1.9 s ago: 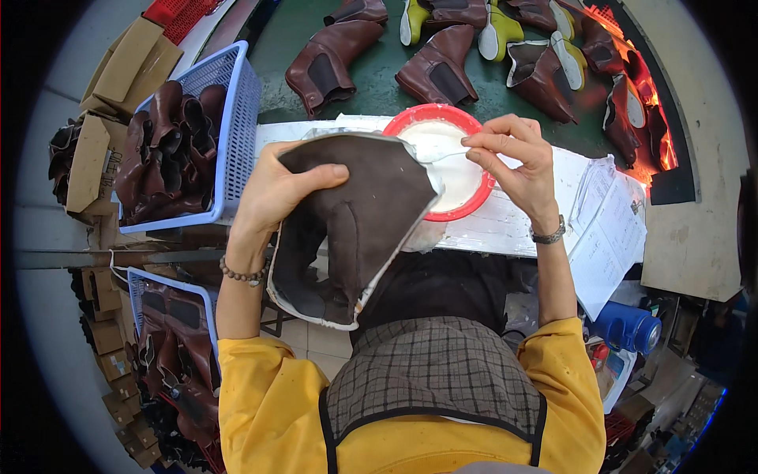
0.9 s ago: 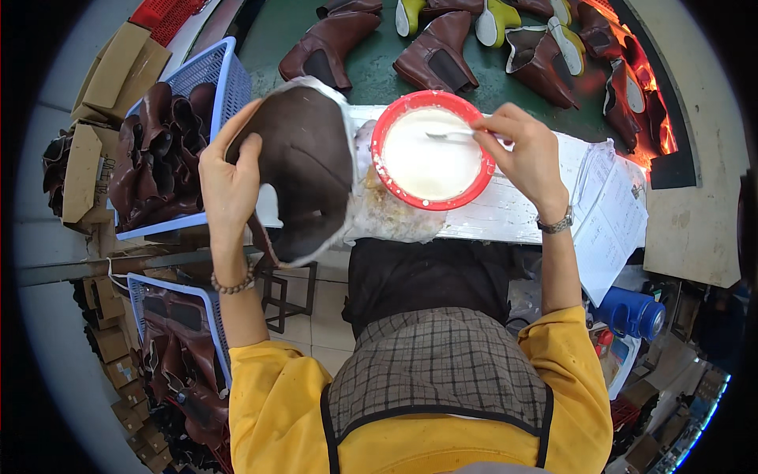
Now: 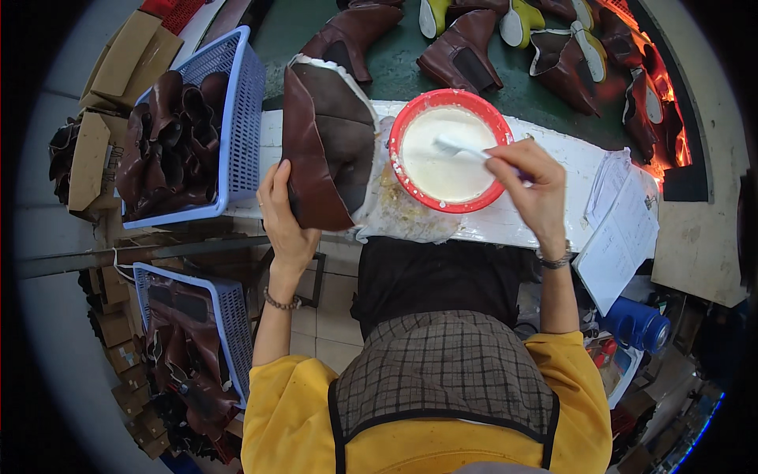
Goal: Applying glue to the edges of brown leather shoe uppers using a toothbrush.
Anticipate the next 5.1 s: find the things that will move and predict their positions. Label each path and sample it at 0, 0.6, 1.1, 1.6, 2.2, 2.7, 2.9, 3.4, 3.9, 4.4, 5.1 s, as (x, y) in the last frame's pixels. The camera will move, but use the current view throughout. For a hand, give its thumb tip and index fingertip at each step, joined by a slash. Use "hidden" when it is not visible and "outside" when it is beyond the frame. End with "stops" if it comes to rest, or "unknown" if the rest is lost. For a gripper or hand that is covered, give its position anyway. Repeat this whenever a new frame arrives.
brown leather shoe upper: (328, 145) (377, 174) (366, 154) (358, 115) (348, 115) (349, 179) (347, 178) (425, 232) (390, 214) (340, 157) (300, 2)
white and purple toothbrush: (478, 154) (479, 97) (487, 97) (474, 147) (499, 144) (468, 133) (486, 148) (453, 150) (473, 148) (496, 152) (532, 129)
left hand: (320, 200)/(287, 163) (346, 233)/(322, 220) (342, 217)/(299, 173) (361, 184)/(280, 132) (326, 175)/(273, 119) (289, 231)/(296, 214) (277, 222)/(304, 217) (341, 269)/(373, 245) (316, 232)/(334, 231) (301, 228)/(312, 193) (300, 23)/outside
right hand: (493, 160)/(494, 151) (490, 109)/(494, 97) (500, 113)/(500, 101) (483, 155)/(487, 138) (505, 155)/(505, 146) (491, 142)/(490, 127) (503, 154)/(502, 142) (477, 146)/(474, 135) (484, 154)/(483, 142) (507, 158)/(503, 147) (532, 143)/(531, 139)

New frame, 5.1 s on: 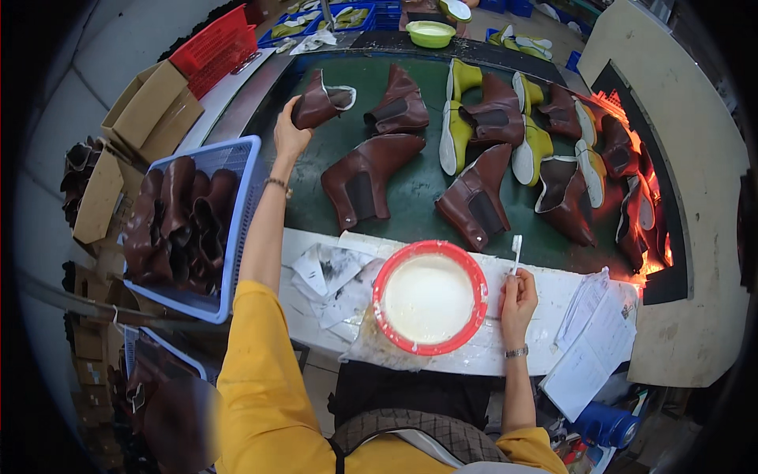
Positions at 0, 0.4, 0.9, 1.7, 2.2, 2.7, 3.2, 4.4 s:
brown leather shoe upper: (322, 102) (323, 128) stops
white and purple toothbrush: (515, 263) (516, 264) (523, 269) (340, 371) (385, 357) (395, 341) (389, 341) (375, 330)
stained white cloth: (330, 282) (330, 282) (344, 290) (293, 353) (267, 282) (304, 314) stops
left hand: (318, 132)/(305, 97) (360, 176)/(316, 152) (342, 268)/(339, 259) (285, 308)/(290, 319) (278, 268)/(278, 259) (338, 294)/(335, 283) (357, 317)/(360, 308) (245, 264)/(248, 263)
right hand: (513, 278)/(513, 273) (514, 278)/(514, 272) (527, 271)/(518, 274) (332, 362)/(337, 367) (390, 370)/(388, 376) (407, 341)/(387, 359) (396, 354)/(381, 359) (383, 345)/(391, 346)

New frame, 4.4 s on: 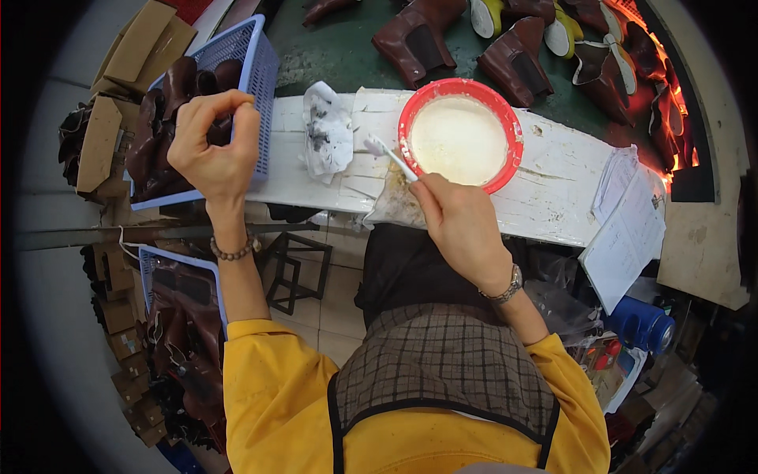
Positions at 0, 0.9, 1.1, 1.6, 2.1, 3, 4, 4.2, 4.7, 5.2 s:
white and purple toothbrush: (405, 171) (388, 160) (383, 161) (410, 146) (398, 155) (415, 154) (436, 160) (428, 162) (417, 169) (432, 171)
left hand: (251, 103)/(255, 97) (360, 155)/(354, 144) (360, 151)/(353, 141) (285, 143)/(286, 145) (356, 137)/(350, 127) (302, 144)/(310, 147) (310, 122)/(319, 130) (356, 116)/(354, 111) (361, 124)/(359, 121) (272, 116)/(279, 116)
right hand: (416, 187)/(424, 191) (395, 187)/(403, 185) (390, 188)/(398, 180) (414, 176)/(419, 160) (405, 182)/(411, 163) (427, 178)/(421, 166) (451, 165)/(419, 179) (451, 162)/(414, 184) (433, 177)/(411, 192) (451, 177)/(422, 201)

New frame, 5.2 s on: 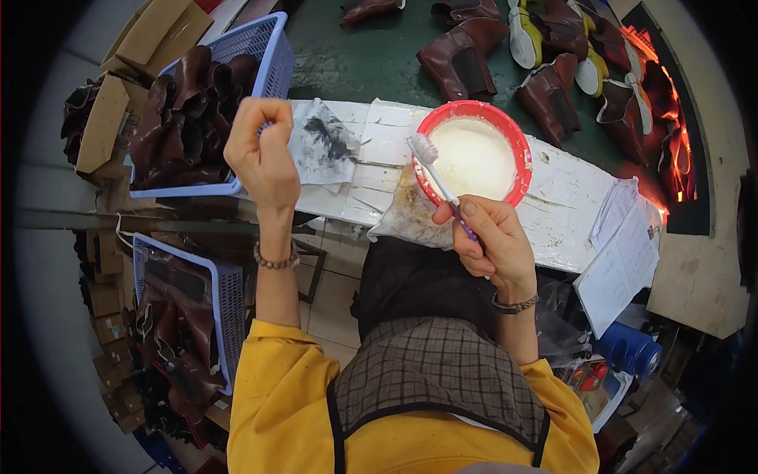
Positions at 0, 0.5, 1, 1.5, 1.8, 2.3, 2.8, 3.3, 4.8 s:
white and purple toothbrush: (445, 193) (439, 180) (436, 181) (459, 174) (456, 179) (431, 188) (418, 184) (439, 192) (423, 186)
left hand: (290, 122)/(297, 123) (381, 144)/(371, 143) (396, 148)/(393, 138) (304, 129)/(309, 137) (306, 133)/(320, 149) (406, 180)/(405, 165) (383, 175)/(381, 174) (331, 144)/(326, 125) (393, 147)/(385, 143)
right hand: (463, 200)/(432, 221) (444, 205)/(434, 188) (437, 208)/(441, 184) (463, 197)/(456, 180) (469, 187)/(436, 194) (443, 197)/(415, 200) (433, 203)/(412, 213) (461, 193)/(435, 225) (426, 209)/(407, 218)

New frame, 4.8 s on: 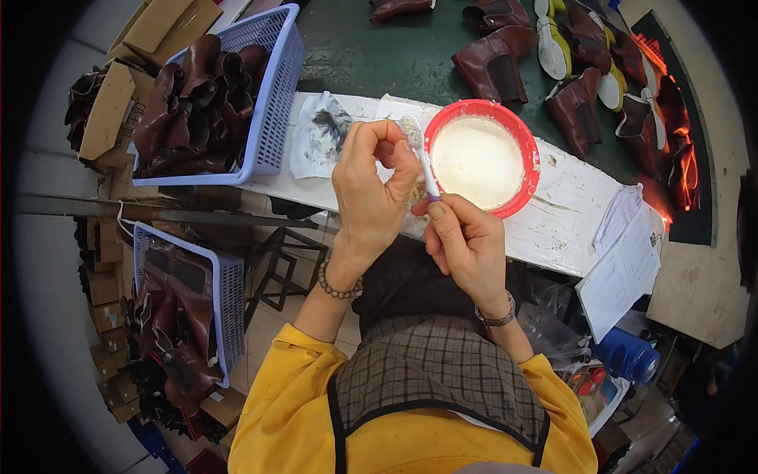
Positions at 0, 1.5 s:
white and purple toothbrush: (431, 184) (402, 180)
left hand: (403, 143)/(395, 139) (373, 160)/(370, 164)
right hand: (434, 207)/(414, 215) (402, 212)/(410, 205)

